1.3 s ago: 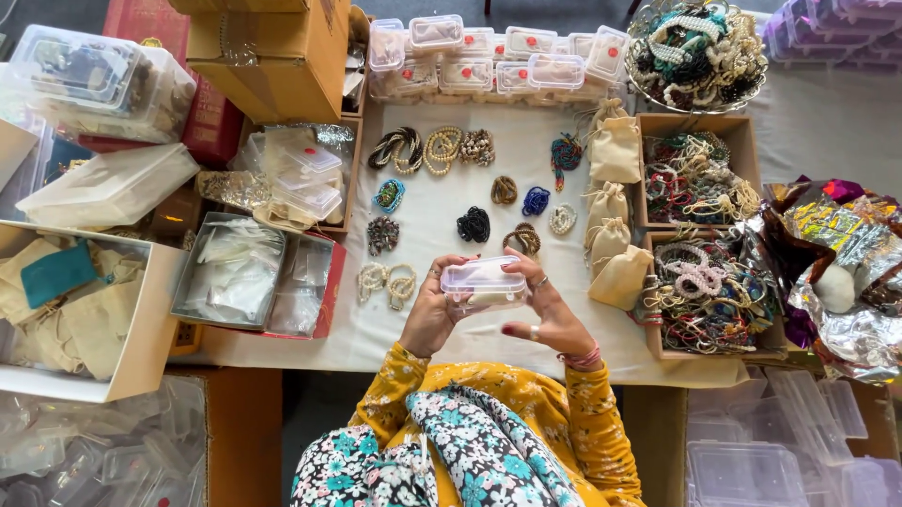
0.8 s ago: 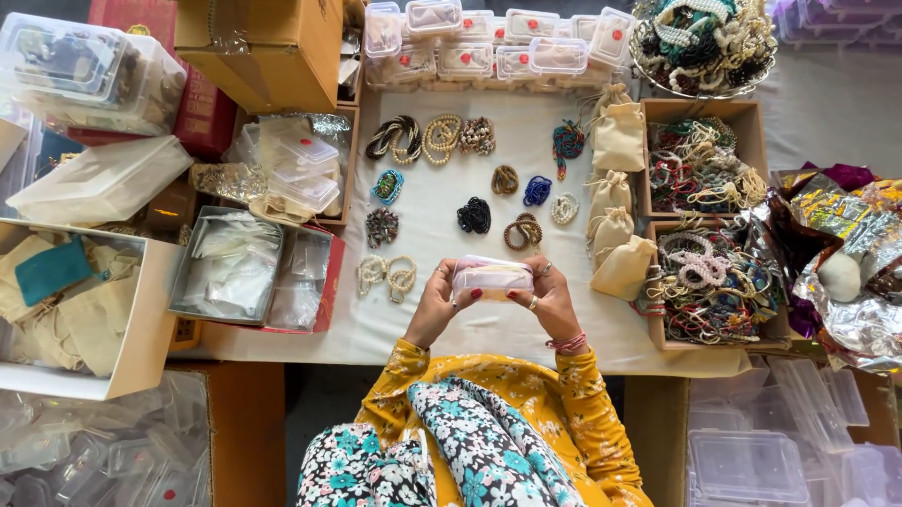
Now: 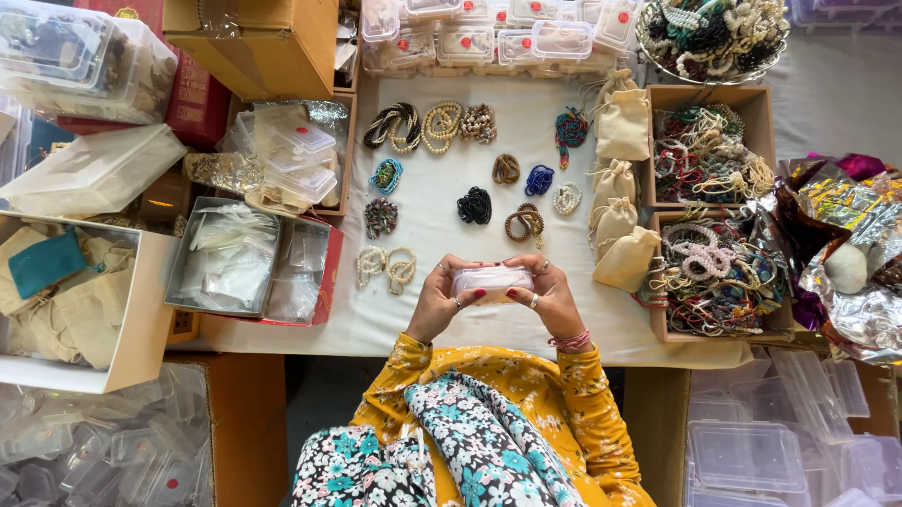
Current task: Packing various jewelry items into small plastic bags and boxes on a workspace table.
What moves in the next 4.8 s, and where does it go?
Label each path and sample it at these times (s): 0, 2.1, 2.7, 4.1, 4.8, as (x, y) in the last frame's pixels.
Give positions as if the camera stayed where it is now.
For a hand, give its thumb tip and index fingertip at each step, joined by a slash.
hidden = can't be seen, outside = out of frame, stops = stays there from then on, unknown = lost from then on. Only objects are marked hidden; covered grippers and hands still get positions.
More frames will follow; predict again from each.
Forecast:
clear plastic box packed with a pouch: (492, 283) (529, 251) (542, 208) outside outside
right hand: (509, 292)/(508, 266) (563, 248)/(554, 236) (563, 244)/(555, 231) (564, 44)/(551, 18) (596, 31)/(604, 11)

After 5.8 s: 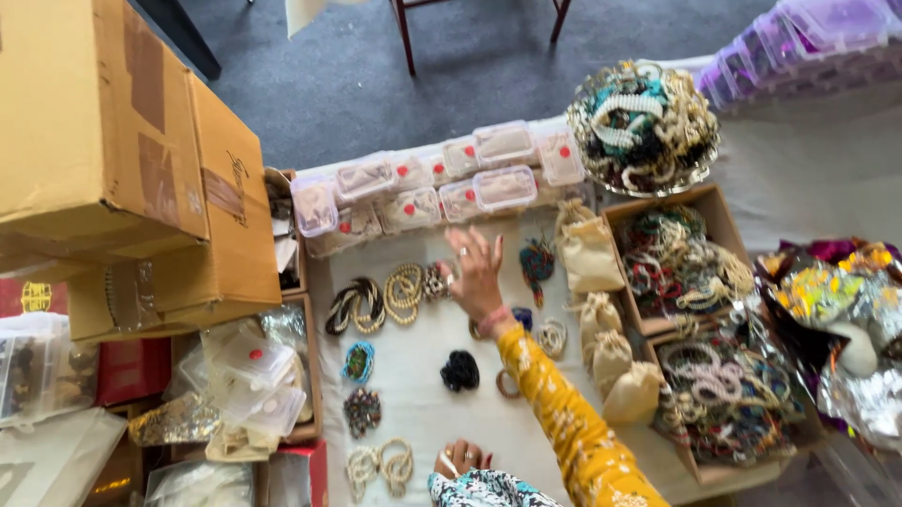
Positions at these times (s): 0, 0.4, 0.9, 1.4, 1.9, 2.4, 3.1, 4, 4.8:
cream drawstring pouch: (633, 394) (633, 394) (623, 448) (571, 463) (572, 467) (575, 471) (569, 450) outside outside
clear plastic box with red sticker: (254, 358) (254, 358) (254, 358) (258, 377) (194, 418) (453, 467) (477, 478) (445, 505) (445, 505)
right hand: (439, 267)/(449, 235) (559, 360)/(566, 329) (632, 416)/(625, 385) (574, 444)/(569, 416) (578, 454)/(572, 419) (582, 458)/(576, 421) (582, 432)/(594, 402) outside/(527, 496) outside/(514, 503)

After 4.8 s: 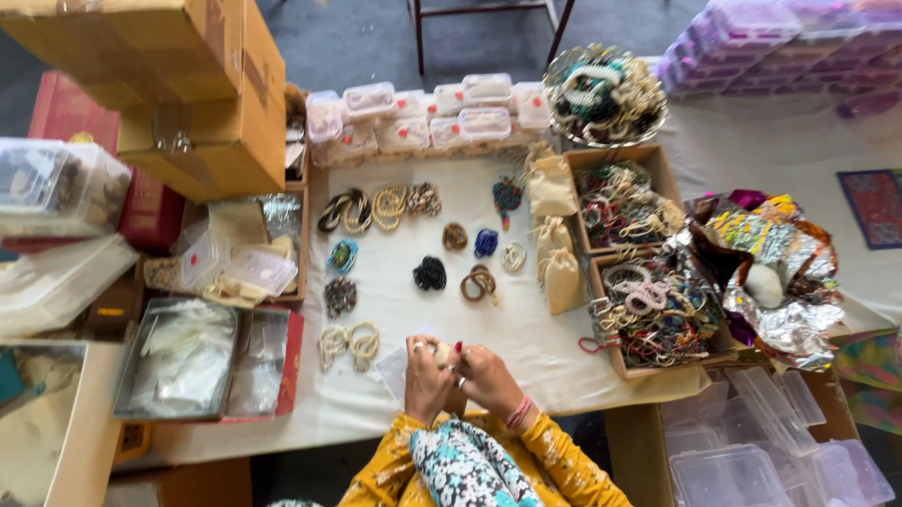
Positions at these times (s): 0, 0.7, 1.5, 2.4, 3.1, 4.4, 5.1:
cream drawstring pouch: (445, 356) (454, 355) (490, 336) (484, 333) (456, 367) (482, 336) (473, 319)
clear plastic box with red sticker: (395, 372) (395, 372) (419, 363) (417, 329) (417, 329) (431, 346) (448, 310)
left hand: (454, 347)/(436, 344) (451, 370)/(451, 349) (406, 390)/(379, 385) (469, 346)/(450, 304) (467, 382)/(465, 349) (437, 372)/(410, 369) (437, 331)/(436, 312)
right hand: (454, 375)/(456, 362) (472, 349)/(466, 336) (511, 334)/(509, 324) (501, 339)/(505, 316) (476, 379)/(470, 360) (502, 332)/(499, 324) (485, 325)/(485, 312)

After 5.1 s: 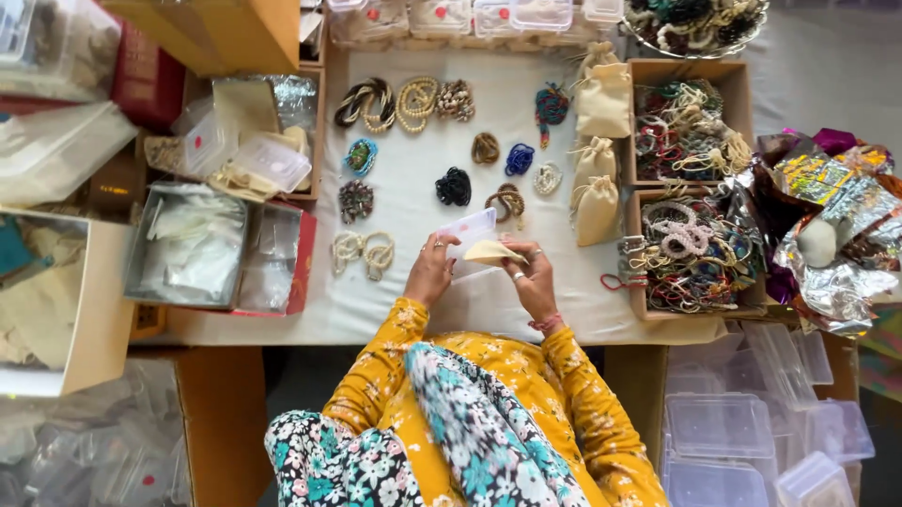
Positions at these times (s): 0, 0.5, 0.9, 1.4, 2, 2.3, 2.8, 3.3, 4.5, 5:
cream drawstring pouch: (492, 253) (467, 265) (466, 261) (465, 260) (462, 269) (460, 277) (461, 271) (466, 274) (470, 272) hidden
clear plastic box with red sticker: (467, 241) (464, 238) (465, 239) (461, 242) (462, 261) (460, 269) (463, 264) (469, 266) (466, 263) (461, 267)
left hand: (451, 260)/(453, 241) (439, 277)/(454, 252) (455, 277)/(456, 261) (455, 262)/(430, 246) (447, 260)/(441, 252) (438, 264)/(436, 257) (445, 262)/(439, 251) (449, 256)/(447, 252) (445, 269)/(446, 249) (436, 275)/(444, 248)
right hand: (504, 261)/(506, 248) (484, 270)/(482, 260) (480, 262)/(480, 252) (474, 260)/(483, 252) (472, 256)/(497, 247) (471, 261)/(488, 250) (478, 254)/(489, 254) (492, 269)/(497, 259) (495, 280)/(498, 255) (499, 292)/(481, 267)

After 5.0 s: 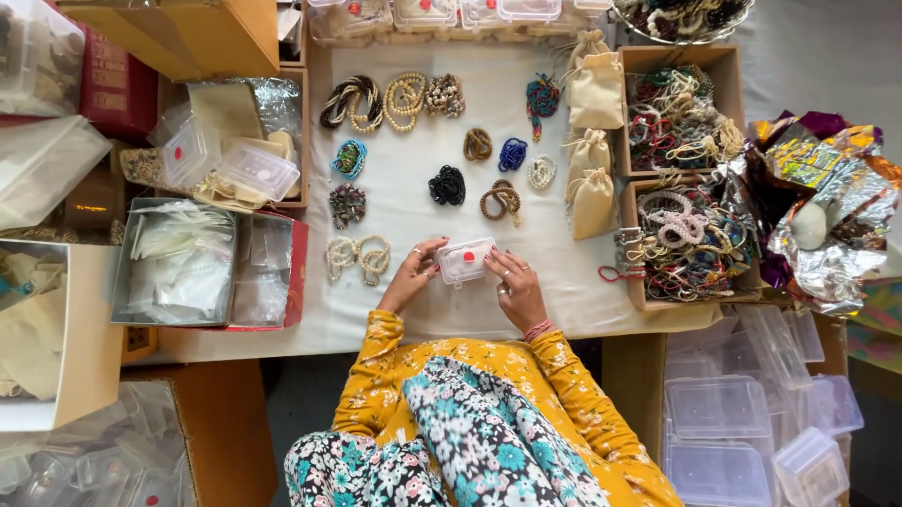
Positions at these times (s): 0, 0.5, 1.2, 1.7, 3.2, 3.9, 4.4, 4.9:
clear plastic box with red sticker: (465, 261) (466, 255) (468, 260) (467, 263) (471, 266) (472, 285) (498, 336) (513, 355)
left hand: (438, 270)/(445, 242) (459, 287)/(461, 253) (462, 289)/(461, 256) (461, 291)/(462, 259) (465, 290)/(468, 262) (465, 279)/(447, 256) (494, 348)/(472, 310) (509, 368)/(490, 305)
right hand: (504, 284)/(485, 260) (485, 281)/(482, 260) (485, 281)/(483, 264) (488, 282)/(482, 265) (487, 283)/(486, 270) (483, 299)/(490, 267) (524, 331)/(529, 283) (533, 352)/(538, 295)

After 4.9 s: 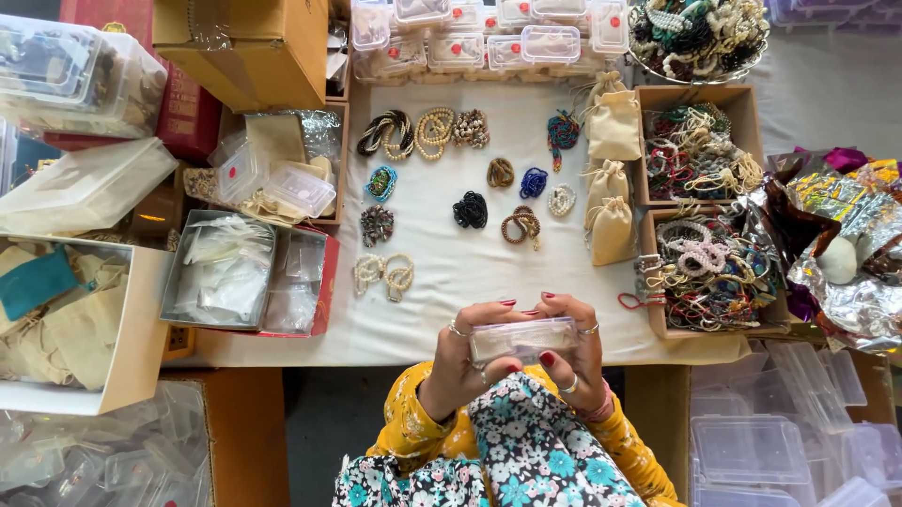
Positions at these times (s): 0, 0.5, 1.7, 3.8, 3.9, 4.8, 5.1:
clear plastic box with red sticker: (523, 341) (528, 343) (496, 323) outside stops
left hand: (520, 364)/(504, 304) (522, 372)/(504, 302) (479, 313)/(485, 301) unknown
right hand: (544, 354)/(550, 300) (551, 357)/(560, 300) (519, 324)/(512, 294) (505, 67)/(495, 38) (494, 103)/(490, 75) (606, 242)/(621, 205) (589, 249)/(607, 211)

